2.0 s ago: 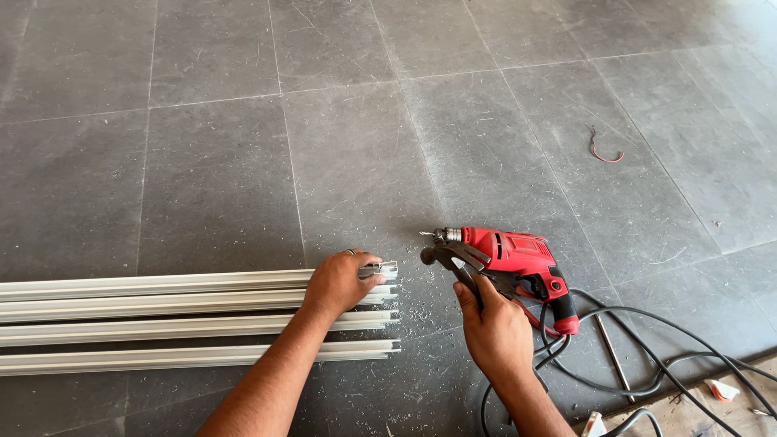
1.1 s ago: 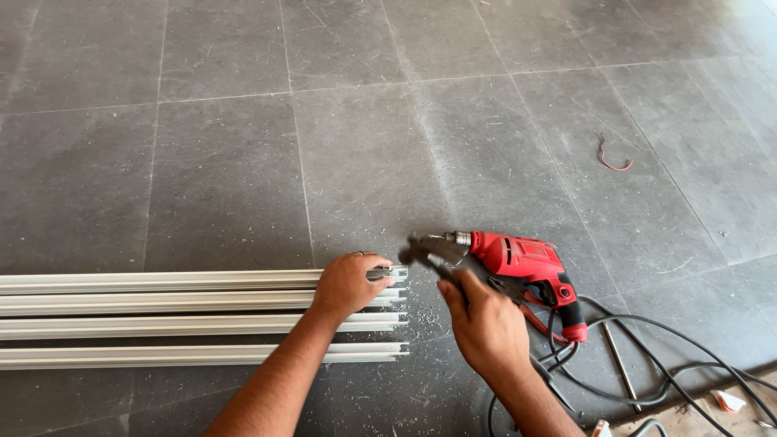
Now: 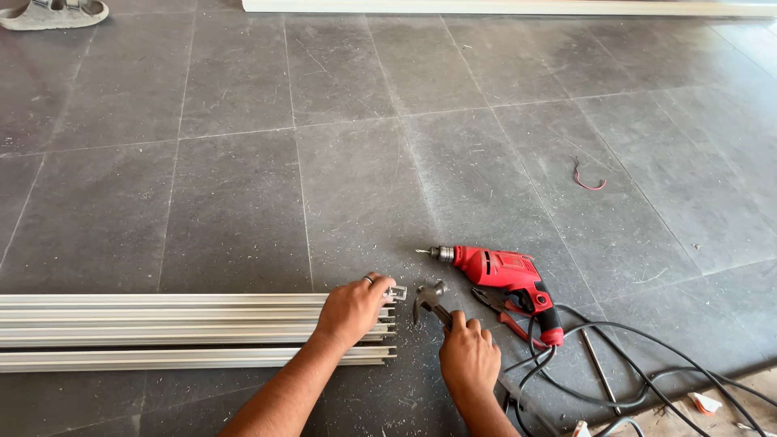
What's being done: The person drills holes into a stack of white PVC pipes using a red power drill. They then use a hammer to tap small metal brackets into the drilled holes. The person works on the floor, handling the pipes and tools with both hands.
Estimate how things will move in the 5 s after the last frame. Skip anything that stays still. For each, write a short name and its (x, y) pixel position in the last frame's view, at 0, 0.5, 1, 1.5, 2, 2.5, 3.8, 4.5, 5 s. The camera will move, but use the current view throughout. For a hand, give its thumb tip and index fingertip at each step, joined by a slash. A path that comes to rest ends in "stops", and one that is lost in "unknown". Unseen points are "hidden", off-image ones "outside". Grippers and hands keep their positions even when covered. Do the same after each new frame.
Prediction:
red power drill: (503, 269) (503, 269) (552, 241) (476, 311) (446, 351) (444, 359) (381, 352) stops
metal claw hammer: (449, 322) (356, 363) stops
left hand: (389, 295)/(388, 278) (316, 387)/(328, 290) (320, 383)/(333, 295) (334, 385)/(336, 298) (333, 381)/(338, 297) (335, 381)/(340, 297) stops
right hand: (448, 332)/(457, 323) (522, 279)/(545, 280) (570, 269)/(573, 256) (520, 351)/(480, 286) (485, 381)/(456, 323) (486, 390)/(454, 329) (384, 388)/(403, 333) (404, 392)/(399, 336) (409, 384)/(402, 330)

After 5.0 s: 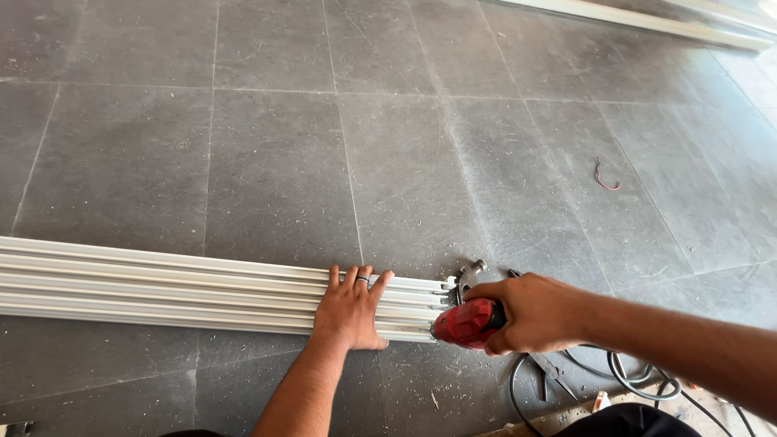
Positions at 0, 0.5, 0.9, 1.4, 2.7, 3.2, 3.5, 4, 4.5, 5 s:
red power drill: (471, 323) (515, 304) (500, 305) (495, 302) (464, 304) (464, 299) (506, 266) (504, 282) (499, 278) (481, 277)
stack of white PVC pipes: (222, 293) (229, 294) (228, 295) (228, 295) (231, 298) stops
right hand: (493, 357)/(471, 308) (524, 329)/(510, 280) (506, 326)/(497, 283) (507, 324)/(492, 282) (505, 320)/(453, 292) (504, 321)/(451, 285) (532, 296)/(496, 243) (525, 307)/(494, 260) (521, 302)/(493, 259) (508, 304)/(474, 260)

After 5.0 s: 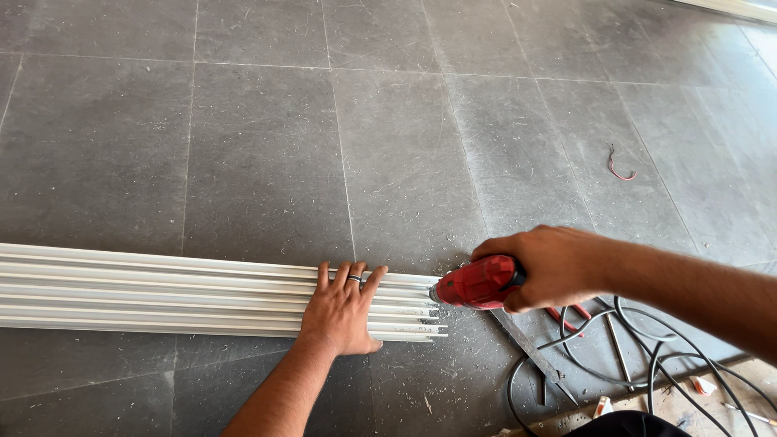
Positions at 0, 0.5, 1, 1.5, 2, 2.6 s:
red power drill: (482, 283) (465, 258) (437, 264) (483, 334) (490, 329) (491, 292)
stack of white PVC pipes: (220, 297) (216, 281) (216, 295) (212, 335) (221, 342) (230, 326)
left hand: (372, 351)/(378, 265) (363, 328)/(367, 245) (320, 348)/(329, 258) (354, 389)/(363, 301) (359, 388)/(368, 296) (357, 349)/(359, 260)
right hand: (511, 316)/(475, 263) (487, 290)/(455, 243) (466, 299)/(435, 259) (516, 368)/(481, 311) (516, 363)/(479, 303) (508, 328)/(486, 274)

